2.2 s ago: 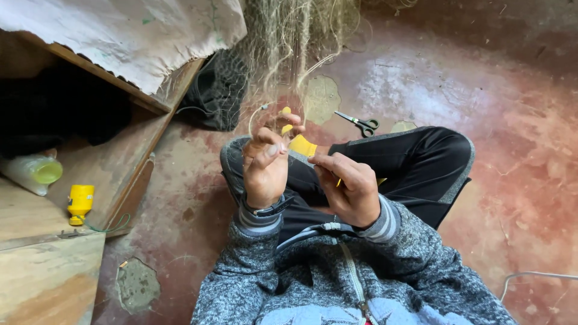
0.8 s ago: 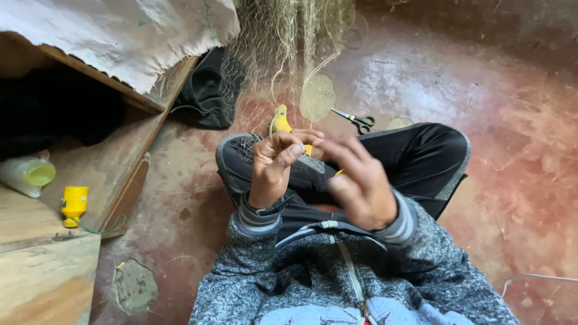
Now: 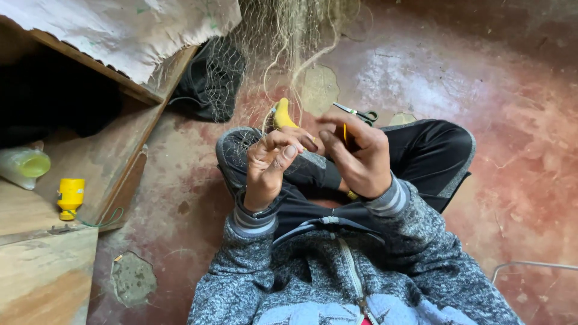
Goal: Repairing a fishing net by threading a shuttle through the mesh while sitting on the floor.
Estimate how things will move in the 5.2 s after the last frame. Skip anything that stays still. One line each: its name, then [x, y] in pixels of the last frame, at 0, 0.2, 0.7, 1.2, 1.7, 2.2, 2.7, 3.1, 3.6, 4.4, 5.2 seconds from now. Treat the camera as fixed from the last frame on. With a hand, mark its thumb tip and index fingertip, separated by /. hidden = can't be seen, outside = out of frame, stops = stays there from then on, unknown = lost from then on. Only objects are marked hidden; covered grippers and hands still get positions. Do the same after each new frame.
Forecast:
yellow netting shuttle: [345, 134] [343, 138] [326, 143] [329, 145] [328, 143] [319, 146] [332, 133] [318, 135] [333, 124] [329, 127] [314, 137]
pale mesh fishing net: [273, 54] [275, 54] [275, 55] [274, 55] [274, 56] [276, 57] [278, 58] [280, 57] [283, 47] [281, 48] [274, 53]
left hand: [294, 148]/[300, 155] [295, 150]/[301, 156] [298, 157]/[302, 159] [299, 155]/[301, 159] [297, 155]/[301, 163] [298, 148]/[303, 160] [313, 157]/[312, 151] [319, 143]/[315, 141] [307, 136]/[315, 141] [301, 143]/[302, 151] [290, 148]/[295, 156]
right hand: [317, 131]/[313, 119] [318, 132]/[317, 112] [310, 141]/[314, 142] [304, 143]/[306, 141] [336, 147]/[327, 137] [312, 143]/[308, 139] [314, 142]/[313, 144] [317, 135]/[314, 130] [317, 132]/[312, 124] [318, 130]/[314, 128] [323, 139]/[312, 135]

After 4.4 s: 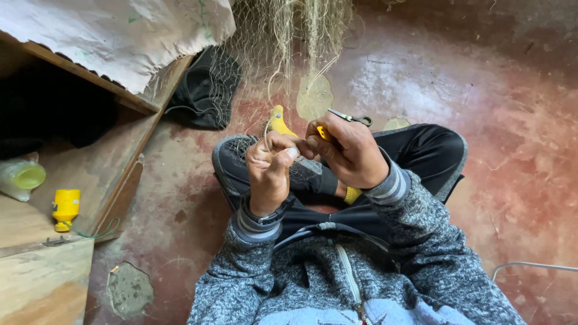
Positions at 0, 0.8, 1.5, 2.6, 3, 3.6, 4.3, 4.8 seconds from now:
yellow netting shuttle: [323, 134] [308, 144] [304, 146] [308, 149] [319, 151] [318, 152] [297, 156] [287, 163]
left hand: [296, 150]/[297, 158] [285, 155]/[291, 163] [284, 160]/[289, 167] [288, 163]/[292, 170] [291, 162]/[297, 170] [287, 166]/[294, 172] [288, 168]/[291, 169] [288, 162]/[293, 163]
right hand: [312, 137]/[308, 136] [318, 146]/[306, 142] [311, 143]/[301, 143] [314, 144]/[304, 144] [317, 147]/[307, 129] [317, 146]/[310, 136] [297, 159]/[289, 151] [298, 155]/[286, 157]

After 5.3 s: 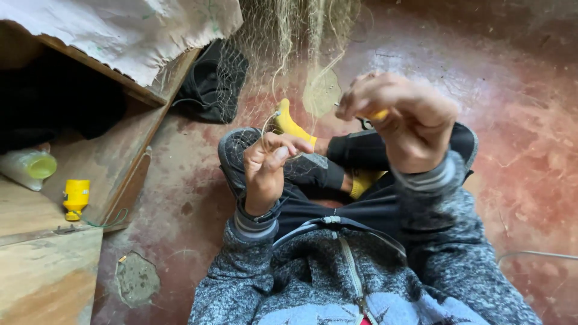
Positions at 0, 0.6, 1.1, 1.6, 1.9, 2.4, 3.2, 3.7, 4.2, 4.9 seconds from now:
yellow netting shuttle: [378, 115] [303, 148] [356, 159] [349, 160] [355, 169] [317, 204] [338, 144] [358, 123] [349, 121] [319, 133]
pale mesh fishing net: [280, 54] [276, 55] [267, 56] [270, 56] [272, 56] [274, 58] [289, 51] [307, 33] [297, 33] [277, 36]
left hand: [285, 151]/[293, 153] [290, 153]/[301, 148] [293, 155]/[296, 157] [294, 158]/[297, 161] [295, 157]/[299, 163] [292, 147]/[299, 147] [282, 136]/[300, 129] [272, 127]/[287, 141] [290, 134]/[295, 130] [277, 122]/[284, 121]
right hand: [375, 110]/[358, 108] [314, 141]/[304, 137] [369, 172]/[348, 167] [341, 159]/[331, 152] [344, 166]/[333, 166] [314, 194]/[303, 192] [332, 127]/[315, 109] [341, 124]/[337, 121] [330, 123]/[325, 122] [315, 120]/[305, 111]

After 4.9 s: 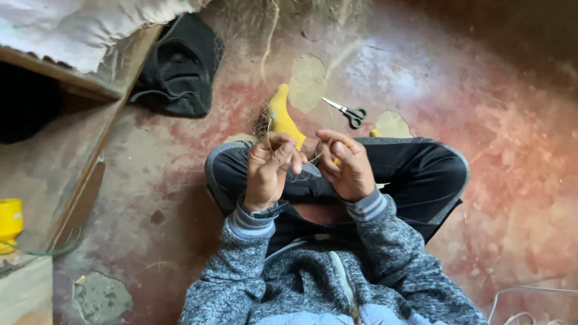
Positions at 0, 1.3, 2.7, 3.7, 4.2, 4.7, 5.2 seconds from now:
yellow netting shuttle: [337, 160] [404, 176] [359, 205] [351, 177] [346, 178] [368, 212] [452, 166]
pale mesh fishing net: [291, 43] [320, 73] [299, 84] [298, 93] [298, 91] [301, 93] [303, 103]
left hand: [289, 146]/[295, 144] [321, 170]/[325, 170] [311, 174]/[317, 176] [312, 183]/[317, 187] [309, 183]/[312, 186] [316, 187]/[321, 188] [319, 188]/[324, 192]
right hand: [334, 145]/[320, 133] [421, 159]/[402, 148] [361, 205]/[353, 199] [359, 177]/[351, 172] [353, 181]/[353, 166] [375, 209]/[362, 205] [478, 162]/[469, 149]

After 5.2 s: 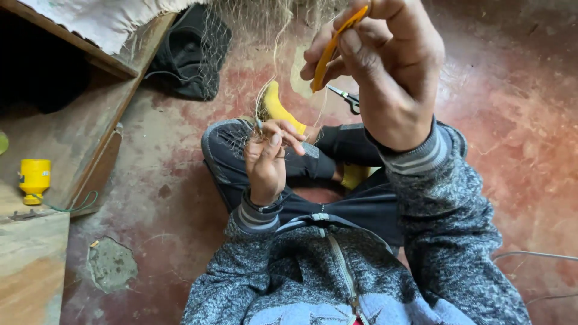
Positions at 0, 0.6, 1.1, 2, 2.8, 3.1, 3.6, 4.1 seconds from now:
yellow netting shuttle: [332, 45] [293, 59] [310, 67] [235, 117] [282, 110] [284, 116] [269, 168] [258, 177]
pale mesh fishing net: [256, 45] [240, 53] [241, 55] [213, 67] [230, 66] [238, 65] [248, 55] [254, 60]
left hand: [276, 134]/[281, 139] [259, 144]/[257, 150] [264, 139]/[268, 135] [254, 151]/[259, 154] [265, 168]/[273, 159] [268, 177]/[284, 168] [303, 155]/[289, 157] [287, 146]/[294, 158]
right hand: [349, 34]/[348, 29] [305, 29]/[318, 47] [324, 30]/[326, 60] [231, 112]/[231, 97] [284, 103]/[284, 87] [287, 107]/[281, 83] [271, 164]/[254, 146] [268, 176]/[248, 172]

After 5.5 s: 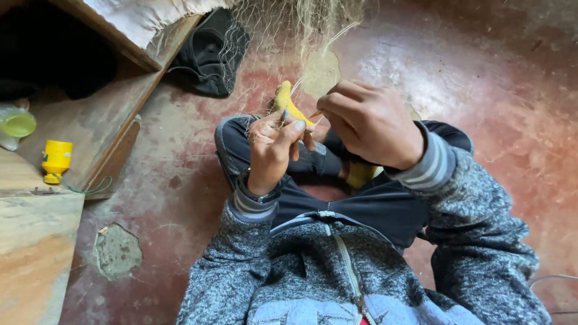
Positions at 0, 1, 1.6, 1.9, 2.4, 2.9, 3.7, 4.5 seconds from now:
yellow netting shuttle: [316, 114] [345, 151] [353, 136] [334, 154] [315, 120] [313, 128] [371, 168] [345, 134]
pale mesh fishing net: [278, 43] [279, 45] [279, 44] [282, 44] [282, 46] [284, 45] [269, 49] [263, 51]
left hand: [302, 121]/[314, 133] [297, 119]/[305, 141] [294, 117]/[305, 147] [297, 120]/[306, 136] [298, 122]/[304, 140] [299, 122]/[308, 136] [282, 121]/[290, 143] [295, 133]/[287, 141]
right hand: [325, 108]/[321, 109] [354, 144]/[353, 147] [361, 126]/[350, 128] [342, 148]/[338, 152] [325, 119]/[317, 117] [305, 132]/[300, 126] [387, 141]/[384, 135] [338, 138]/[322, 134]

